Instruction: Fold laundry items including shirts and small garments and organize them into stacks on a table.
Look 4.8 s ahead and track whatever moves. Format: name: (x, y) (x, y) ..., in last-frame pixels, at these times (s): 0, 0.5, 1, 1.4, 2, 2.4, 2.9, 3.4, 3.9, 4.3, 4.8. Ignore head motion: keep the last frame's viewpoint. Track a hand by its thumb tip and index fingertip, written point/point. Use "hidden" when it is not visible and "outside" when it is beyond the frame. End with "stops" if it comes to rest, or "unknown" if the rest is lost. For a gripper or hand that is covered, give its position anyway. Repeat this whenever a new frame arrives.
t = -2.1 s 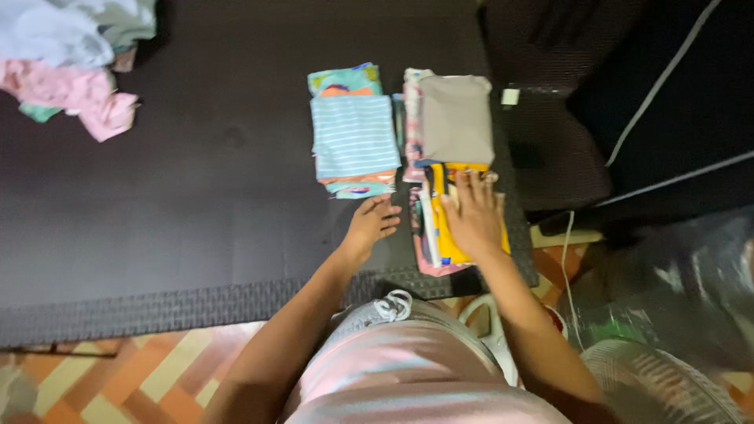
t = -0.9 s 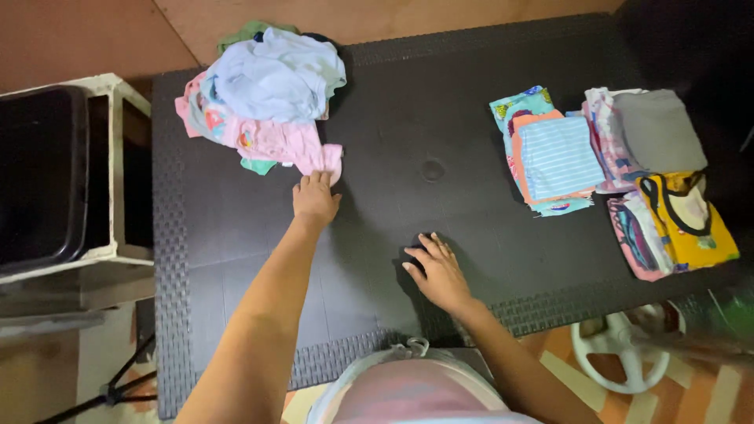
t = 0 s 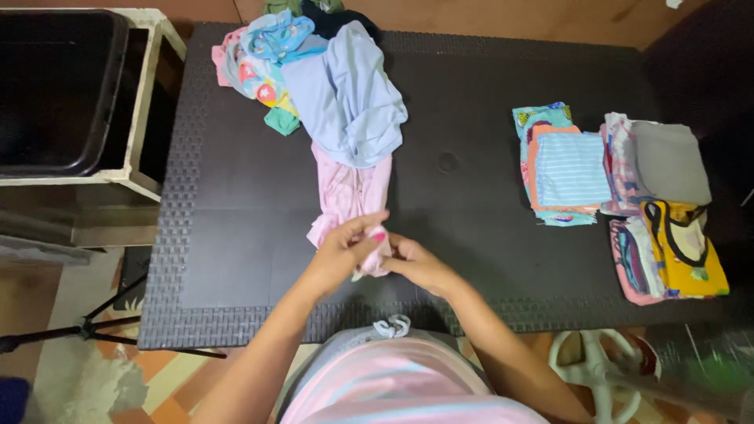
pink buttoned baby dress: (350, 206) (446, 262) (370, 256) (390, 262) (374, 235) (432, 267) (404, 271) (376, 258) (359, 257) (369, 250) (413, 160)
left hand: (381, 242)/(386, 219) (364, 233)/(346, 211) (309, 212)/(332, 208) (382, 260)/(390, 231) (328, 208)/(363, 204) (430, 248)/(439, 255) (331, 239)/(358, 238) (322, 210)/(355, 214) (296, 234)/(331, 234) (267, 257)/(278, 255) (217, 92)/(254, 75)
right hand: (378, 261)/(367, 242) (519, 205)/(500, 201) (445, 268)/(433, 259) (418, 251)/(406, 240) (451, 239)/(454, 222) (433, 240)/(406, 223) (480, 244)/(455, 228) (419, 257)/(398, 253) (401, 250)/(384, 251) (469, 228)/(454, 226) (628, 150)/(616, 160)

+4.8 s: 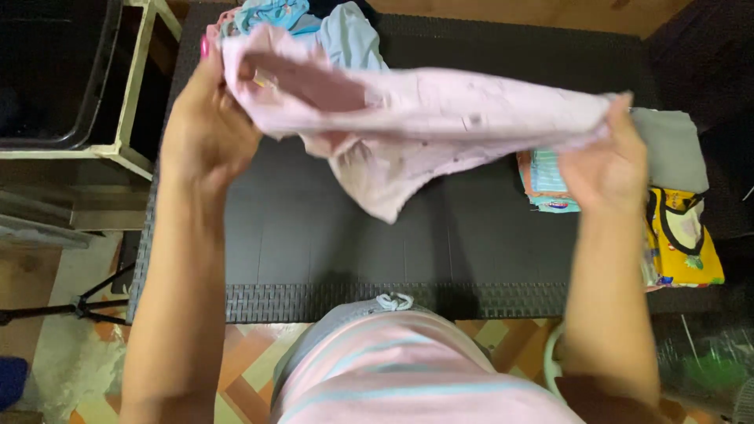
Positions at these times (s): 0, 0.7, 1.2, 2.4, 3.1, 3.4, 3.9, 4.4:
pink buttoned baby dress: (401, 124) (424, 216) (419, 204) (411, 204) (408, 213) stops
left hand: (209, 50)/(247, 38) (341, 197)/(351, 181) (349, 231)/(343, 218) (336, 249)/(337, 244) (341, 251)/(337, 240) (338, 248)/(333, 246) (351, 243)/(345, 231) (346, 235)/(344, 231)
right hand: (620, 130)/(608, 138) (495, 128)/(501, 135) (415, 291)/(420, 278) (373, 256)/(366, 245) (347, 239)/(347, 232) (351, 239)/(350, 238) (354, 237)/(350, 241) (356, 238)/(353, 233)

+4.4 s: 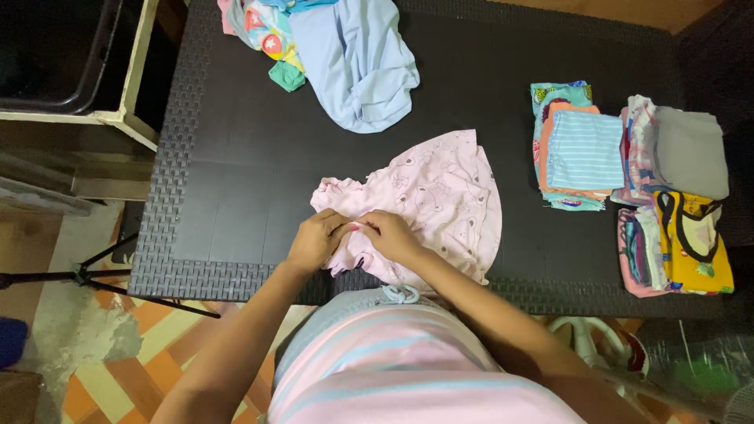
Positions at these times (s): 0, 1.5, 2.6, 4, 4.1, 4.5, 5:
pink buttoned baby dress: (418, 206) (420, 208) (418, 208) (406, 219) (405, 216) (403, 211) (528, 43)
left hand: (353, 226)/(350, 222) (367, 238)/(366, 235) (375, 237)/(373, 233) (320, 207)/(299, 191) (323, 206)/(300, 183) (316, 184)/(316, 183) (331, 93)/(311, 75)
right hand: (362, 229)/(358, 224) (381, 249)/(382, 247) (381, 229)/(379, 223) (465, 171)/(465, 167) (468, 154)/(474, 154) (474, 118)/(473, 121) (744, 4)/(735, 6)

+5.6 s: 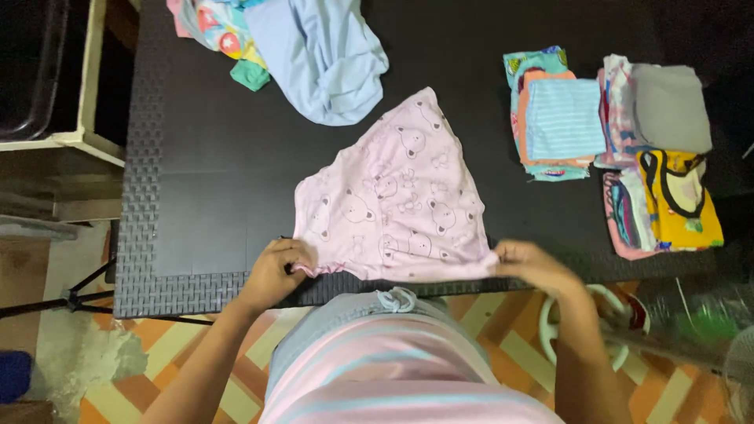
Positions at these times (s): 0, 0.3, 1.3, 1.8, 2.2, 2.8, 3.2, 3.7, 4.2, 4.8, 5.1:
pink buttoned baby dress: (395, 200) (397, 192) (397, 190) (392, 194) (394, 206) (371, 205) (373, 209) (371, 210) (368, 203) (364, 219) (367, 224)
left hand: (303, 272)/(308, 265) (300, 235)/(299, 222) (332, 239)/(328, 209) (316, 204)/(290, 167) (313, 202)/(309, 188) (280, 173)/(271, 174) (330, 191)/(322, 184) (295, 190)/(288, 179) (281, 180)/(265, 151) (257, 194)/(262, 184) (256, 210)/(266, 196)
right hand: (492, 272)/(489, 268) (478, 200)/(478, 191) (447, 211)/(445, 187) (464, 206)/(490, 195) (468, 238)/(491, 243) (366, 186)/(362, 187) (342, 176)/(335, 172) (354, 187)/(336, 179) (384, 156)/(369, 117) (454, 209)/(451, 201) (439, 248)/(439, 222)

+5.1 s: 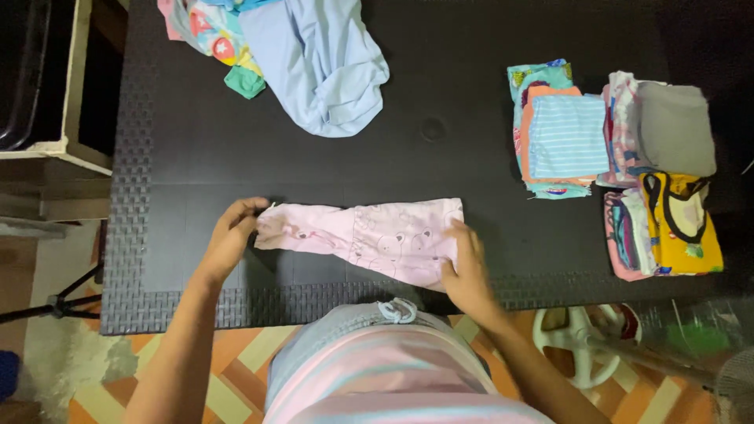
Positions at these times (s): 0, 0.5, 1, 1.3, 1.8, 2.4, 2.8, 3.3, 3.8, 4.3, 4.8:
pink buttoned baby dress: (371, 236) (360, 231) (414, 233) (410, 234) (409, 229) (414, 241) (422, 244) (560, 245) (608, 239) (676, 215) (698, 219)
left hand: (256, 221)/(266, 206) (281, 229)/(264, 224) (376, 212)/(379, 190) (389, 255)/(396, 223) (396, 270)/(392, 229) (400, 258)/(395, 253) (421, 254)/(406, 231) (558, 259)/(552, 234) (600, 251)/(595, 217) (658, 232)/(631, 192) (650, 232)/(618, 195)
right hand: (445, 260)/(445, 233) (370, 208)/(362, 187) (420, 221)/(408, 193) (499, 192)/(459, 178) (408, 232)/(399, 206) (432, 254)/(447, 248) (438, 254)/(439, 238) (575, 259)/(577, 237) (614, 258)/(615, 231) (693, 240)/(698, 215) (745, 232)/outside

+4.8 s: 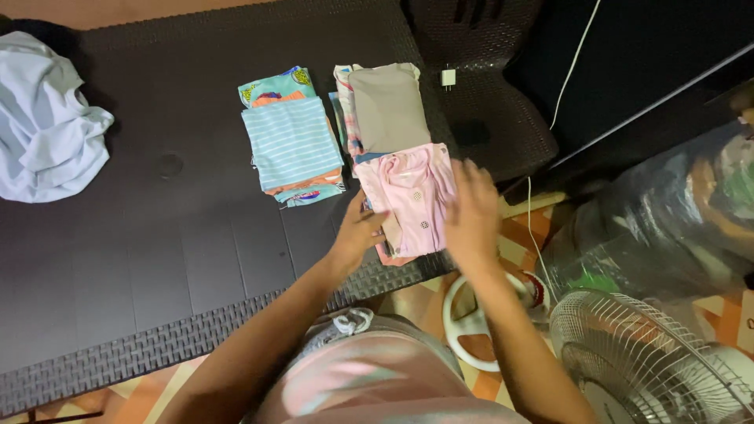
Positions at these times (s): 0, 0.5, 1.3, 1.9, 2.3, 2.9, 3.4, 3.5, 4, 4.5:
pink buttoned baby dress: (409, 198) (407, 212) (391, 219) stops
light blue Rise & Shine T-shirt: (47, 120) (47, 120) (56, 154) (66, 252) outside outside (109, 252) (97, 249) (99, 248) (103, 247)
left hand: (388, 220)/(368, 188) (236, 246)/(223, 229) (115, 232)/(110, 215) (100, 339)/(87, 308) outside outside outside outside (37, 351)/(21, 350) (36, 370)/(20, 350)
right hand: (447, 201)/(457, 166) (393, 201)/(401, 171) (165, 296)/(169, 282) (133, 250)/(127, 241) (106, 267)/(114, 251) (137, 205)/(141, 205) (249, 258)/(258, 247) (246, 268)/(253, 259) (208, 315)/(214, 306) (218, 298)/(220, 279)

